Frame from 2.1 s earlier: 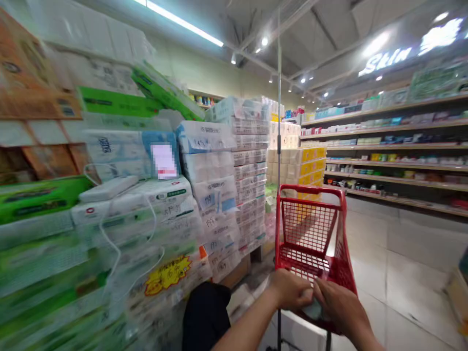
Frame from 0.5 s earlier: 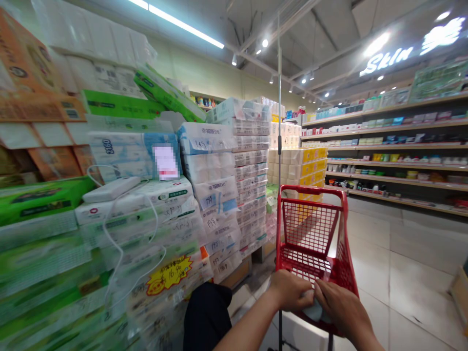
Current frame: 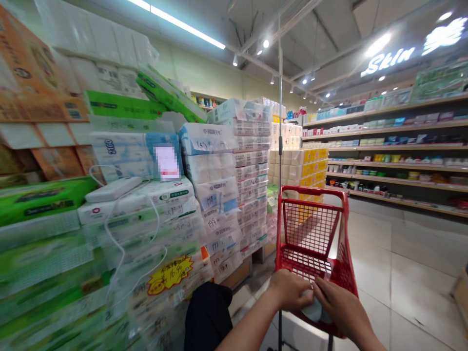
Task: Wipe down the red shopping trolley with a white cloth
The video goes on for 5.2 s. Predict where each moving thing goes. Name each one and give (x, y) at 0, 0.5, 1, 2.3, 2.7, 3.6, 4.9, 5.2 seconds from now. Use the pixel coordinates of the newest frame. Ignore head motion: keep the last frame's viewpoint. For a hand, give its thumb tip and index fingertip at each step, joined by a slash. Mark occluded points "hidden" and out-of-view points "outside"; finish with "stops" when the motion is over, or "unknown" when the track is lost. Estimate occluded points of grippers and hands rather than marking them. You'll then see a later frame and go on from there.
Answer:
red shopping trolley: (314, 259) (312, 258) (312, 258) (312, 258) (312, 258) (312, 258) (307, 266) (305, 264)
white cloth: (312, 309) (311, 303) (311, 303) (311, 303) (311, 303) (307, 297) (331, 273) (332, 265)
left hand: (312, 296)/(307, 293) (311, 269)/(301, 270) (276, 245)/(300, 284) (279, 250)/(301, 286) (283, 252)/(302, 287) (299, 278)/(296, 285) (284, 285)/(279, 295) (287, 293)/(275, 291)
right hand: (316, 287)/(314, 286) (328, 265)/(324, 281) (353, 262)/(332, 296) (347, 262)/(330, 298) (344, 262)/(328, 297) (310, 292)/(307, 289) (341, 271)/(329, 267) (336, 270)/(327, 266)

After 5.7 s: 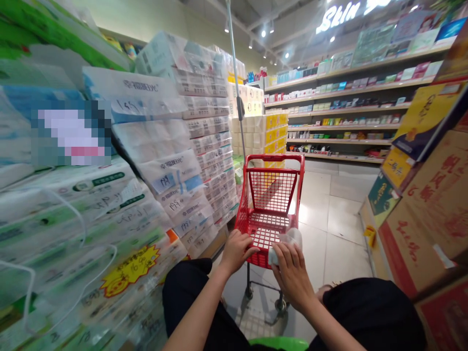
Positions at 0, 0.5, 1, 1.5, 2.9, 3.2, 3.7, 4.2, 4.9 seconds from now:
red shopping trolley: (270, 220) (275, 217) (275, 218) (275, 215) (279, 217) (279, 215) (283, 209) (281, 212) (279, 213)
white cloth: (285, 249) (279, 255) (277, 256) (257, 245) (259, 236) (258, 222) (274, 228) (259, 218) (256, 217)
left hand: (259, 247)/(251, 249) (266, 236)/(269, 234) (273, 251)/(279, 246) (280, 250)/(281, 245) (258, 238)/(267, 233) (257, 221)/(263, 219) (288, 245)/(292, 238) (261, 217)/(266, 216) (261, 225)/(266, 222)
right hand: (275, 265)/(272, 246) (306, 241)/(297, 233) (301, 244)/(297, 236) (296, 239)/(290, 230) (286, 253)/(281, 235) (288, 252)/(285, 251) (291, 238)/(290, 243) (278, 251)/(274, 242) (287, 250)/(296, 254)

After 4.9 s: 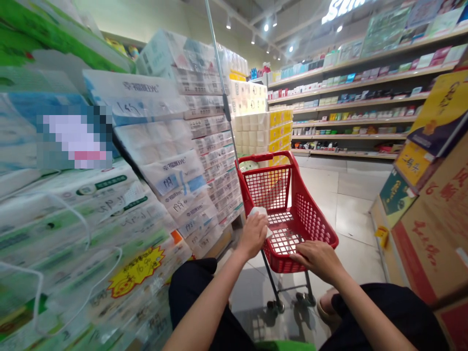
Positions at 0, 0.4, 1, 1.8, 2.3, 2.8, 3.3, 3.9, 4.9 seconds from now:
red shopping trolley: (284, 214) (286, 211) (290, 208) (286, 213) (289, 214) (295, 220) (297, 225) (293, 224) (294, 222)
white cloth: (260, 218) (279, 232) (279, 220) (286, 225) (306, 238) (280, 219) (290, 229) (287, 234) (316, 251)
left hand: (265, 227)/(270, 224) (299, 251)/(296, 244) (284, 221)/(284, 219) (291, 225)/(290, 225) (323, 245)/(321, 241) (289, 223)/(287, 222) (305, 236)/(305, 232) (288, 240)/(298, 229) (330, 262)/(340, 253)
right hand: (293, 254)/(302, 258) (302, 244)/(305, 247) (310, 243)/(303, 237) (327, 256)/(333, 256) (333, 257)/(335, 259) (346, 263)/(349, 269) (343, 263)/(345, 265) (341, 263)/(348, 270) (338, 262)/(342, 264)

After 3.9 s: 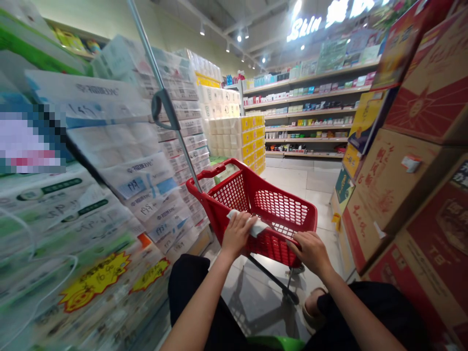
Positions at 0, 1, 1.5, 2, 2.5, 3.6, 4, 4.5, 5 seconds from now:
white cloth: (249, 223) (271, 234) (213, 204) (264, 234) (252, 228) (290, 254) (294, 238) (299, 236) (294, 239)
left hand: (249, 228)/(257, 218) (281, 241)/(288, 233) (221, 209)/(226, 203) (261, 242)/(276, 231) (254, 236)/(264, 223) (256, 230)/(258, 233) (256, 229)/(258, 228) (256, 233)/(258, 235) (245, 230)/(250, 234)
right hand: (290, 241)/(296, 246) (288, 241)/(292, 242) (289, 240)/(294, 244) (288, 242)/(292, 244) (281, 248)/(281, 235) (294, 252)/(286, 244) (297, 236)/(291, 232) (304, 236)/(298, 232) (299, 242)/(296, 240)

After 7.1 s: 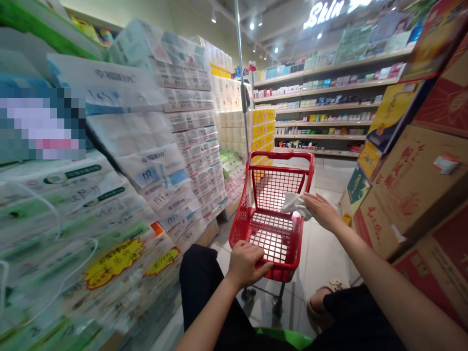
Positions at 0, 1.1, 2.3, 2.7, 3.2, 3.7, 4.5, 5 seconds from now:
red shopping trolley: (272, 220) (280, 212) (275, 210) (269, 211) (268, 212) (271, 211) (264, 210) (261, 212)
white cloth: (295, 205) (302, 246) (274, 244) (287, 244) (275, 248) (273, 246) (259, 249) (273, 223)
left hand: (270, 261)/(260, 263) (258, 246)/(256, 240) (257, 245)/(256, 242) (255, 248)/(252, 244) (251, 248)/(248, 245) (252, 247)/(249, 245) (248, 233)/(249, 238) (261, 246)/(256, 249)
right hand: (305, 206)/(298, 199) (296, 252)/(295, 246) (268, 243)/(270, 245) (282, 247)/(286, 248) (275, 248)/(278, 247) (259, 246)/(264, 247) (257, 249)/(263, 250) (282, 217)/(281, 217)

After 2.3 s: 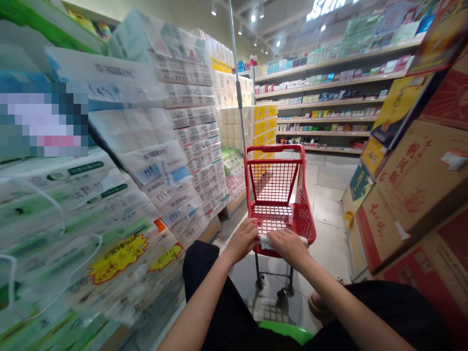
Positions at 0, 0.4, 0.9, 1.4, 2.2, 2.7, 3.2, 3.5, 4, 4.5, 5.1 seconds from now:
red shopping trolley: (279, 207) (273, 208) (271, 209) (274, 208) (267, 207) (265, 209) (267, 209) (268, 211) (269, 210) (268, 213) (286, 210)
white cloth: (278, 241) (291, 241) (279, 245) (276, 242) (263, 246) (277, 220) (274, 246) (283, 222) (283, 244) (288, 213) (280, 225)
left hand: (261, 242)/(259, 239) (259, 244)/(256, 241) (254, 244)/(251, 242) (255, 243)/(253, 241) (251, 230)/(252, 235) (264, 243)/(259, 245) (267, 253)/(259, 251) (271, 255)/(261, 251) (273, 255)/(264, 251) (268, 257)/(259, 255) (270, 245)/(264, 244)
right hand: (272, 240)/(273, 242) (286, 244)/(290, 244) (278, 245)/(281, 244) (263, 243)/(267, 244) (260, 246)/(267, 246) (286, 213)/(284, 214) (274, 253)/(275, 252) (290, 219)/(285, 214) (283, 252)/(279, 248) (296, 208)/(291, 205) (277, 223)/(277, 226)

